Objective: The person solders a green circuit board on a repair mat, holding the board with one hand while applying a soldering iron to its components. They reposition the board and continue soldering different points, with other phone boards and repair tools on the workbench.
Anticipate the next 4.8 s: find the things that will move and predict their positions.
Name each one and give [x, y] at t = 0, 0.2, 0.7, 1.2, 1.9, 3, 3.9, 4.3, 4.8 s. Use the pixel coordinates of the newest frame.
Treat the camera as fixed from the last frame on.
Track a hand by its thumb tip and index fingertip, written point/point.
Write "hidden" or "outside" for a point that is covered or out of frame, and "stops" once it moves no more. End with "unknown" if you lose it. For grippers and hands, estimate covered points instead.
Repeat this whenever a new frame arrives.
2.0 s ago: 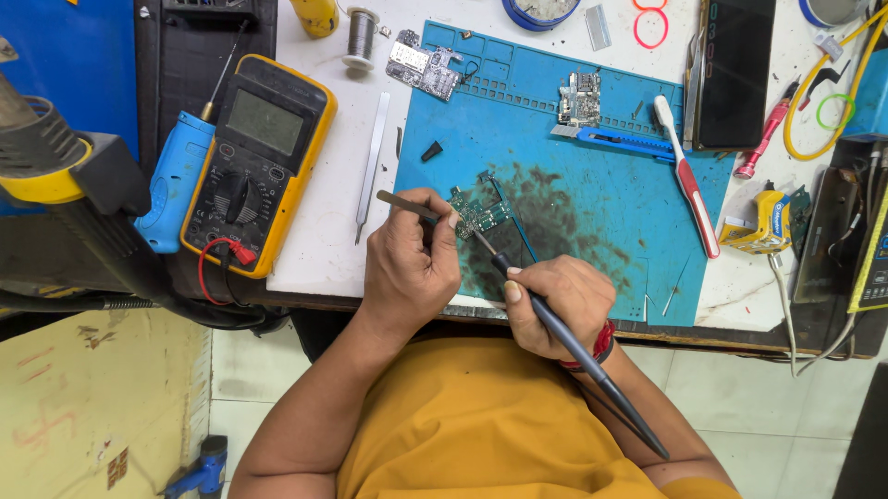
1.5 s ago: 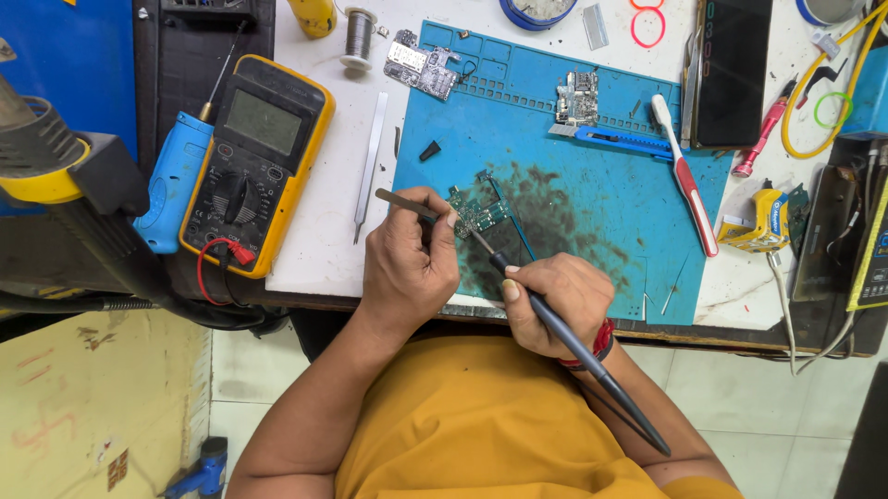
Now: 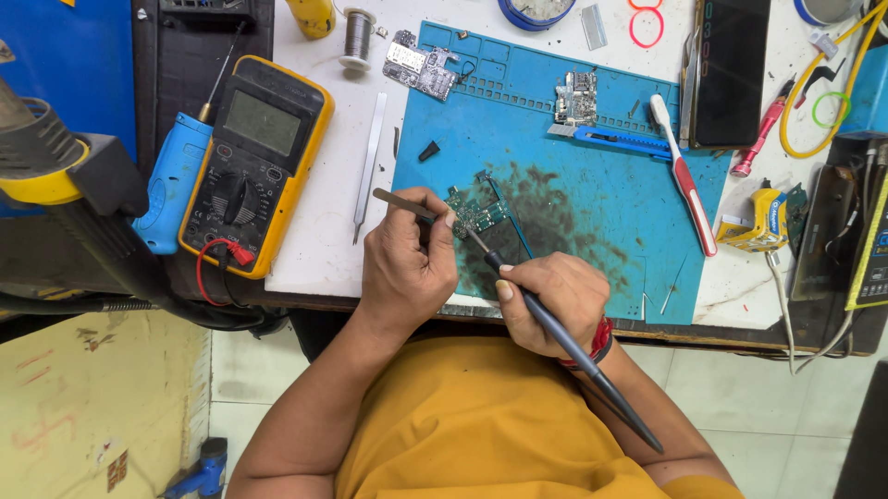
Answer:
grey soldering iron: [548, 319] [548, 319] [548, 319] [548, 321] [549, 324] [550, 322] [550, 320] [550, 322] [566, 321]

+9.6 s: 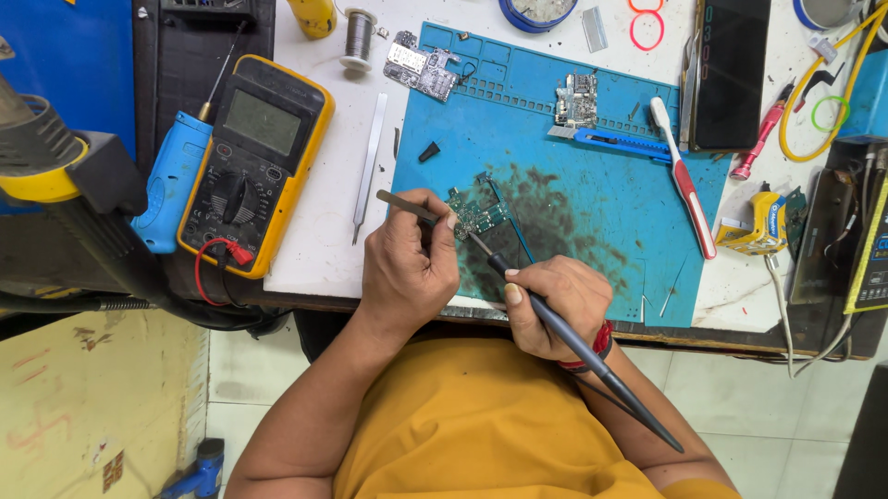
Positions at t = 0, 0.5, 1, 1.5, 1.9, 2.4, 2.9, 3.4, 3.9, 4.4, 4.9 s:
grey soldering iron: [555, 323] [552, 321] [553, 322] [550, 321] [553, 320] [552, 320] [553, 321] [553, 322] [553, 322] [554, 322] [529, 304]
right hand: [512, 277]/[518, 276] [509, 278]/[517, 274] [510, 278]/[516, 274] [509, 278]/[518, 273] [510, 276]/[517, 271] [510, 276]/[517, 273] [511, 277]/[517, 272] [509, 278]/[518, 273] [510, 279]/[518, 275] [514, 278]/[521, 277] [503, 265]/[504, 244]

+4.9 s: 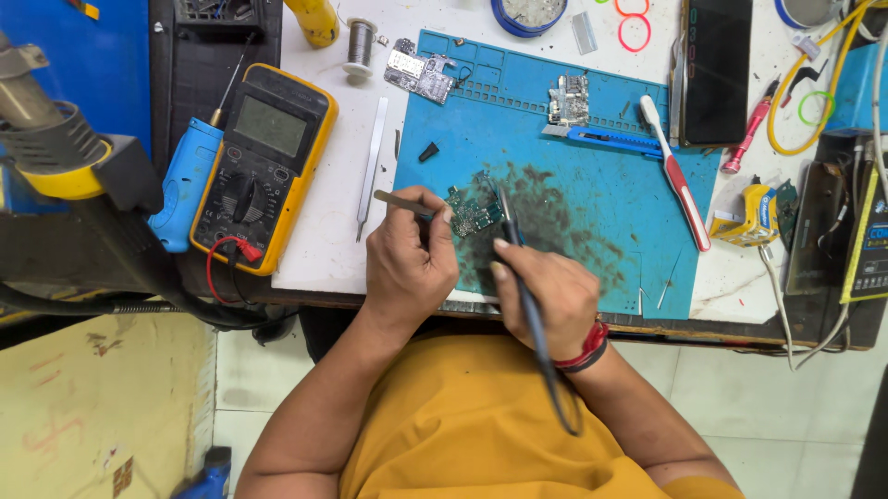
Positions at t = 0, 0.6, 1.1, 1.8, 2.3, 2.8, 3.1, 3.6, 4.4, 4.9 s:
grey soldering iron: [527, 298] [558, 288] [517, 231] [568, 294] [566, 292] [566, 293] [531, 257] [492, 249] [575, 275] [571, 276]
dark metal tweezers: [412, 207] [406, 210] [409, 209] [428, 185] [427, 185] [427, 185] [401, 177] [332, 204] [422, 208] [418, 212]
green circuit board: [475, 212] [476, 211] [473, 203] [477, 202] [476, 202] [476, 203] [473, 205] [461, 210] [478, 231] [477, 231]
left hand: [444, 210]/[434, 203] [447, 214]/[435, 202] [450, 212]/[438, 204] [463, 196]/[452, 190] [462, 198]/[453, 191] [461, 198]/[452, 191] [438, 180]/[426, 170] [372, 196]/[351, 191] [462, 212]/[451, 206] [457, 213]/[446, 207]
right hand: [501, 261]/[502, 239] [519, 253]/[530, 228] [494, 215]/[507, 177] [526, 252]/[528, 252] [525, 253]/[525, 251] [526, 253]/[527, 251] [501, 234]/[509, 211] [475, 250]/[474, 206] [541, 243]/[541, 245] [535, 243]/[537, 244]

